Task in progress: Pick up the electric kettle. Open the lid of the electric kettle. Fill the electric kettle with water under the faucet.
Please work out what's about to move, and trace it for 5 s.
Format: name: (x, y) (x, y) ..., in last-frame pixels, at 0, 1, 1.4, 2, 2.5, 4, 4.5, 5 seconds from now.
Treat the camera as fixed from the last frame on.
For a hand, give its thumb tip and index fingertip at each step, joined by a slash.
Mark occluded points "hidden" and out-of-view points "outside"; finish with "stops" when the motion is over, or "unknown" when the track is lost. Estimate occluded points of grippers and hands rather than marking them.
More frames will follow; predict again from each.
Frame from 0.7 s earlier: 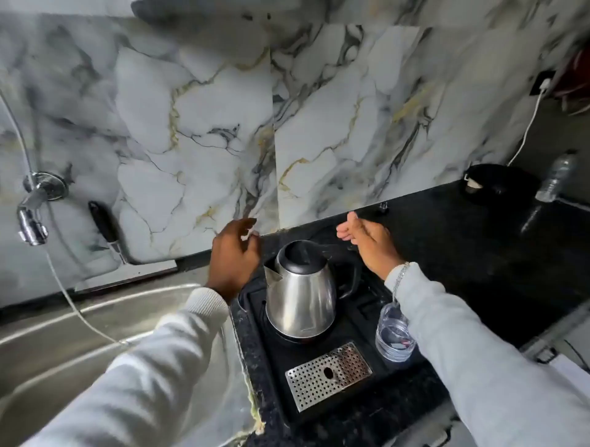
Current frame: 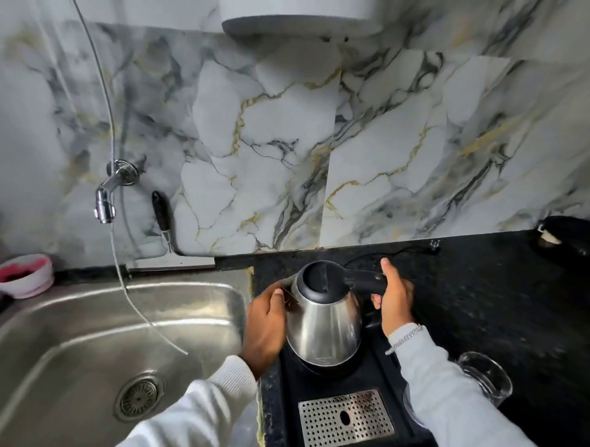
stainless steel electric kettle: (324, 315) (138, 280) (120, 294) (90, 299) (95, 290) (100, 273) stops
left hand: (277, 291)/(299, 278) (133, 244)/(123, 238) (118, 250)/(117, 234) (116, 227)/(122, 190) (77, 205)/(90, 207) (100, 209)/(111, 211) (96, 208)/(109, 212) (99, 210)/(100, 211)
right hand: (382, 262)/(377, 281) (191, 227)/(182, 241) (173, 245)/(162, 259) (170, 257)/(162, 268) (160, 252)/(153, 263) (162, 239)/(154, 250) stops

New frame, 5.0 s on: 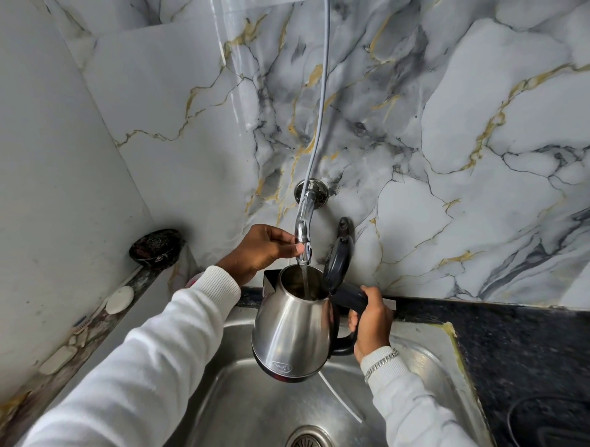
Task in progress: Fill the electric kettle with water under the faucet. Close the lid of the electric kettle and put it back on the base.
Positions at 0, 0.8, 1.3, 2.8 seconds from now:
stainless steel electric kettle: (295, 325) (305, 336) (342, 389) outside
chrome faucet handle: (303, 246) (300, 233) (303, 244) (303, 244)
left hand: (301, 250)/(299, 248) (316, 236)/(298, 224) (327, 317)/(314, 285) outside
right hand: (361, 289)/(356, 310) (367, 292)/(364, 307) (417, 327)/(408, 345) outside

